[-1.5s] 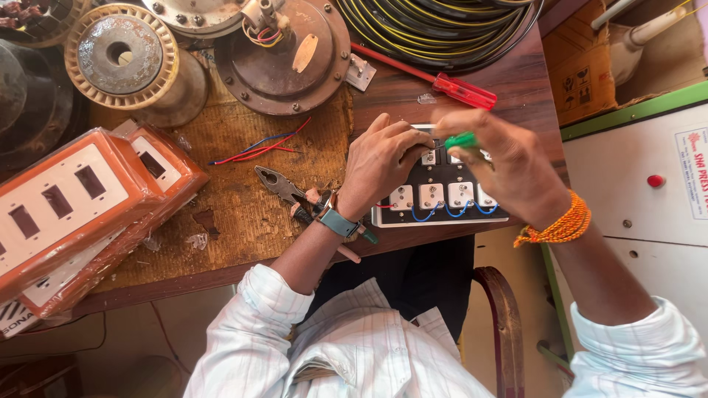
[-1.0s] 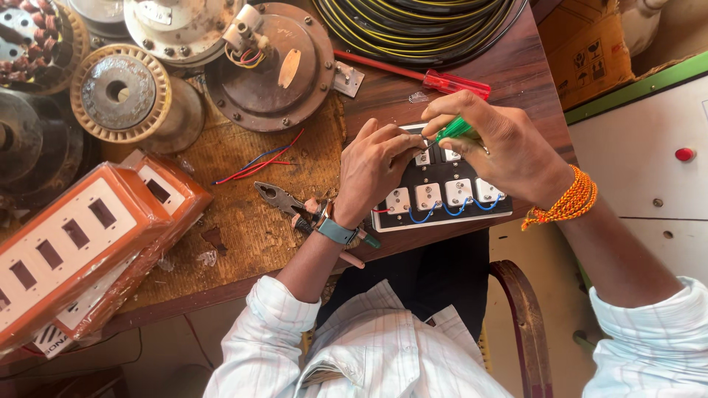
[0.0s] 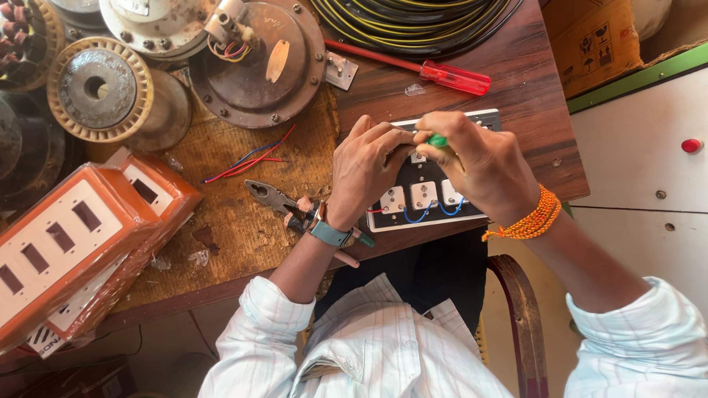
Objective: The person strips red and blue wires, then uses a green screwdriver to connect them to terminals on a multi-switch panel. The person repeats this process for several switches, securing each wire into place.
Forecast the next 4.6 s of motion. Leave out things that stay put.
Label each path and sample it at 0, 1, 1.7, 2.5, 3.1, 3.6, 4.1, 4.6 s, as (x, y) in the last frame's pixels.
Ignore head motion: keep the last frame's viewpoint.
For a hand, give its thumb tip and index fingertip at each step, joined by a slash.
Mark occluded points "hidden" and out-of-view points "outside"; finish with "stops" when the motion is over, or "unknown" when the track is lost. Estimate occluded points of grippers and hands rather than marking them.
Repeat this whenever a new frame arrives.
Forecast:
green screwdriver: (436, 140) (553, 251) (508, 244) (445, 211) (458, 210) (464, 208) (465, 209) (534, 243)
short red wire: hidden (393, 164) (403, 165) (406, 169) (408, 168) (409, 167) (410, 169) (401, 173)
left hand: (412, 151)/(411, 141) (377, 199)/(388, 175) (420, 206)/(412, 197) (416, 205)/(419, 196) (398, 212)/(393, 203) (404, 212)/(403, 201) (406, 215)/(405, 207) (409, 218)/(415, 196)
right hand: (416, 150)/(427, 117) (550, 247)/(591, 218) (482, 240)/(482, 231) (434, 198)/(436, 192) (437, 195)/(438, 180) (448, 192)/(444, 179) (447, 192)/(445, 180) (512, 253)/(517, 232)

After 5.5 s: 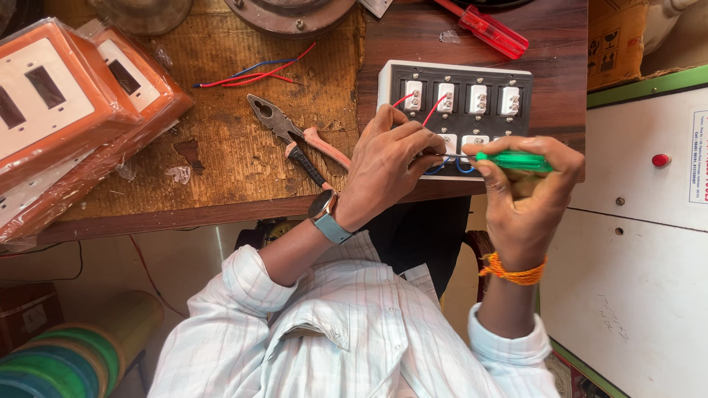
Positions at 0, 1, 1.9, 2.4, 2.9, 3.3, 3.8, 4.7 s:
green screwdriver: (500, 160) (477, 163) (486, 162) (468, 167) (474, 155) (479, 161) (491, 159) (513, 156)
right hand: (478, 160)/(524, 150) (472, 163)/(494, 149) (470, 167)/(485, 119) (454, 172)/(470, 152) (460, 164)/(475, 132) (457, 173)/(475, 144) (460, 185)/(458, 150) (470, 172)/(465, 133)

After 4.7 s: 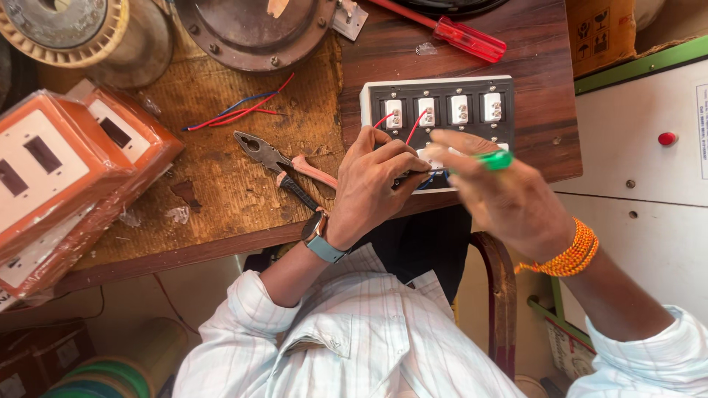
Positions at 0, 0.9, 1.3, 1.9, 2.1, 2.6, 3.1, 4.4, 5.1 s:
green screwdriver: (487, 161) (452, 181) (464, 187) (463, 182) (462, 180) (461, 175) (448, 183) (439, 173) (544, 119)
short red wire: (414, 128) (411, 129) (411, 131) (412, 132) (412, 132) (413, 132) (412, 132) (410, 129) (396, 134)
left hand: (425, 178)/(421, 166) (422, 178)/(418, 167) (422, 179)/(419, 168) (420, 183)/(416, 171) (422, 182)/(415, 169) (425, 181)/(423, 170) (422, 182)/(419, 170) (420, 177)/(417, 168) (335, 160)/(339, 122)
right hand: (449, 180)/(436, 145) (439, 194)/(442, 159) (450, 196)/(447, 170) (447, 203)/(432, 177) (449, 193)/(428, 171) (457, 187)/(460, 162) (457, 192)/(462, 178) (448, 186)/(459, 172) (515, 136)/(544, 97)

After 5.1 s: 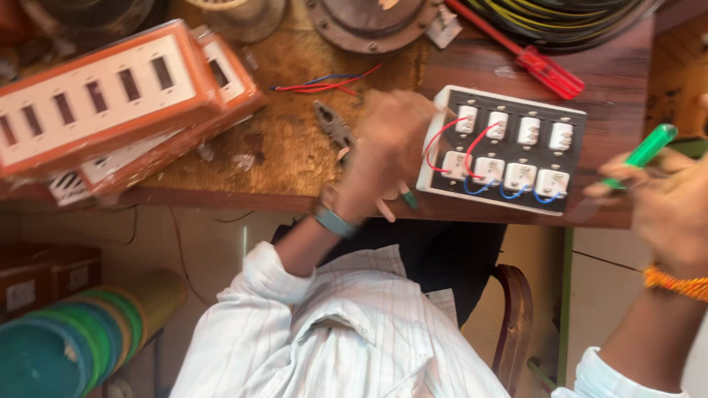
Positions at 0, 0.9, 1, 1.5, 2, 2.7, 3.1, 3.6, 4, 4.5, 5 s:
green screwdriver: (635, 160) (605, 190) stops
short red wire: (326, 87) (373, 65) (379, 63) (469, 142) (485, 165) (483, 188) (485, 188) (488, 194) (489, 188) (493, 186) (504, 190)
left hand: (422, 150)/(440, 115) (365, 83)/(360, 84) (370, 78)/(372, 70) (463, 124)/(464, 41) (482, 166)/(477, 162) (478, 189)/(478, 180) (476, 186)/(476, 179) (469, 186)/(488, 178) (480, 191)/(488, 177) (467, 181)/(487, 167) (490, 200)/(516, 181)
right hand: (598, 172)/(637, 143) (634, 170)/(633, 166) (651, 178)/(642, 172) (497, 166)/(495, 143) (491, 171)/(505, 169) (489, 187)/(495, 184) (486, 187)/(491, 186) (485, 193)/(497, 183) (496, 185)/(503, 185) (482, 188)/(495, 178) (507, 187)/(508, 181)

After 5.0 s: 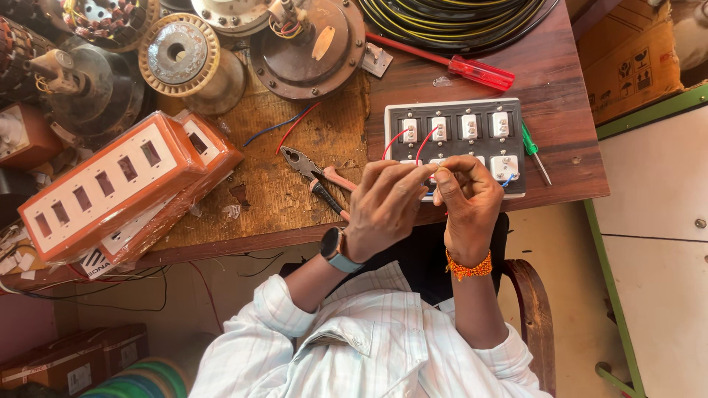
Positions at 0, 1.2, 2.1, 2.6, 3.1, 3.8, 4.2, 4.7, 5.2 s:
short red wire: (436, 175) (433, 186) (469, 257) (597, 203) (550, 312) (538, 289) (540, 313) (542, 343) (524, 367)
left hand: (424, 186)/(429, 162) (422, 187)/(428, 176) (427, 205)/(425, 209) outside/(502, 389) unknown
right hand: (439, 172)/(441, 166) (433, 188)/(445, 187) (453, 239)/(460, 229) (543, 215)/(548, 207) (518, 268)/(521, 262) (516, 330)/(505, 328) (531, 352)/(518, 345) (506, 343)/(505, 344) (509, 341)/(510, 317)

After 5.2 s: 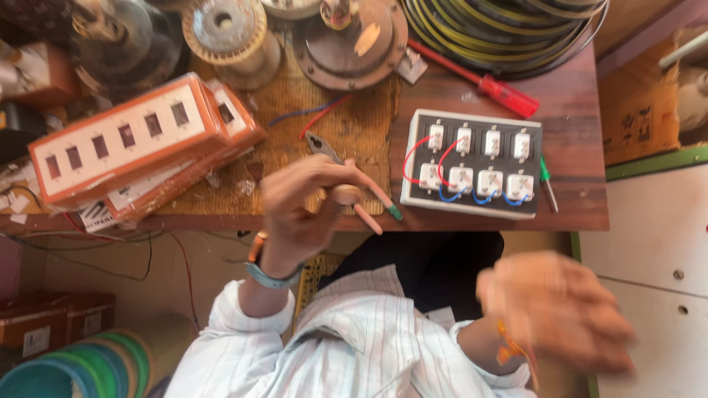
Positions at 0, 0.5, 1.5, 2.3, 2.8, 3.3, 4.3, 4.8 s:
short red wire: (531, 365) (501, 181) (460, 186) (448, 184) (460, 187) (444, 184) hidden hidden
left hand: (362, 186)/(362, 175) (461, 199)/(461, 171) (450, 190)/(455, 176) (448, 187)/(442, 174) (449, 181)/(462, 178) (445, 186)/(446, 186) (424, 174)/(436, 172) (431, 173)/(429, 165)
right hand: (521, 339)/(520, 318) (466, 172)/(474, 167) (456, 186)/(471, 180) (451, 191)/(458, 181) (461, 193)/(466, 186) (444, 196)/(450, 191) (492, 176)/(495, 174) (553, 162)/(559, 135)

